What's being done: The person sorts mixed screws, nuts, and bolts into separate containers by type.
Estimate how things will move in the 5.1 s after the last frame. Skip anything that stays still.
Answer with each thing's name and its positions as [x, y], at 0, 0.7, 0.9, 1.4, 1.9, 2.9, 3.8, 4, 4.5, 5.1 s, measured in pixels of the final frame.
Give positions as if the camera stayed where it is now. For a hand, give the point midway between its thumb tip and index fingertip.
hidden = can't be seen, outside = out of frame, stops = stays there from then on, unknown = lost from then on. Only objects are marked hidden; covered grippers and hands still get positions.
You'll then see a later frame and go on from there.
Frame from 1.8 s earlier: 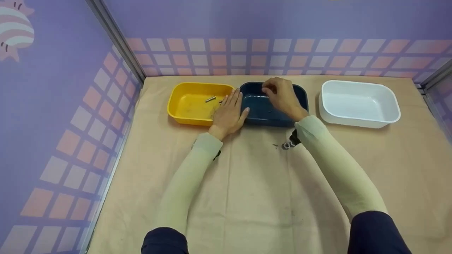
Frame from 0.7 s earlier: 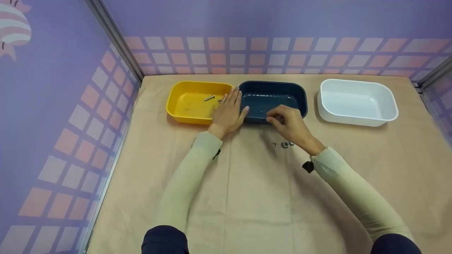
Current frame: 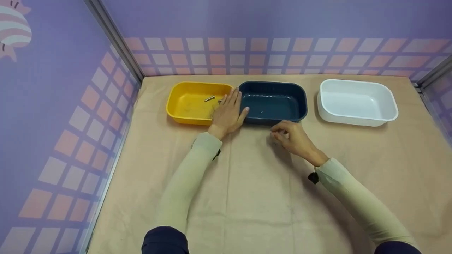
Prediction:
small silver screw: [274, 144] [274, 144] [274, 145] [273, 145] [271, 143] [278, 123] [278, 106] [276, 103] [271, 95] [273, 92]
right hand: [268, 131] [270, 141] [271, 142] [270, 141] [270, 138] [277, 121] [275, 104] [273, 101] [269, 93] [270, 89]

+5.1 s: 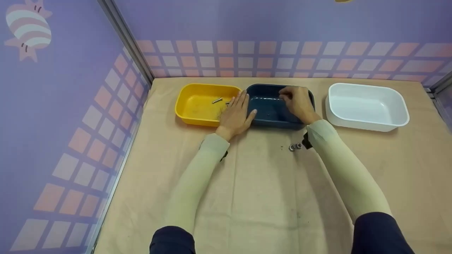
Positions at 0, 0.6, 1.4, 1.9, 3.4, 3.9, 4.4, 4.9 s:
small silver screw: [280, 95] [282, 96] [283, 105] stops
right hand: [277, 91] [280, 92] [283, 104] [282, 117] [280, 137] [278, 144] stops

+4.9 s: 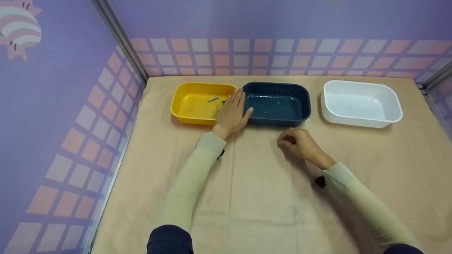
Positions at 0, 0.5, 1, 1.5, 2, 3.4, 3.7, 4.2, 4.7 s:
small silver screw: [278, 143] [280, 135] [281, 133] [281, 128] [282, 118] [279, 92] [279, 92] [272, 108] [272, 108]
right hand: [276, 140] [279, 135] [280, 132] [279, 127] [280, 116] [277, 90] [276, 90] [278, 89] [293, 91]

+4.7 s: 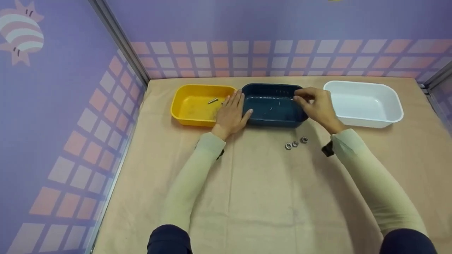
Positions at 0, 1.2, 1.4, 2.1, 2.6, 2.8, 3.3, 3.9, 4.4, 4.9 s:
large silver hex nut: [288, 146] [288, 146] [288, 146] [288, 146] [289, 145] [289, 146] [289, 146] [289, 140] [306, 131] [327, 117]
left hand: [245, 99] [275, 117] [281, 125] [288, 138] [289, 143] [288, 144] [288, 144] [288, 140] [306, 130] [327, 116]
right hand: [292, 92] [354, 102] [365, 103] [387, 105] stops

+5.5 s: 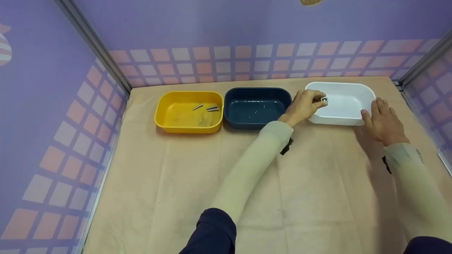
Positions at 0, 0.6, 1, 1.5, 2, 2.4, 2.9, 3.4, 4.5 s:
left hand: [325, 98] [331, 93] [331, 93] [326, 88] [320, 89] [307, 97] [300, 112] [288, 123] [283, 141]

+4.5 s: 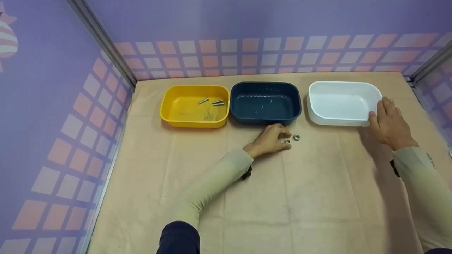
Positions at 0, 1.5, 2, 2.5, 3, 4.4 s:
small silver hex nut: [287, 142] [291, 137] [300, 132] [316, 130] [326, 118] [333, 106]
left hand: [289, 137] [291, 136] [300, 132] [317, 129] [325, 119] [332, 104]

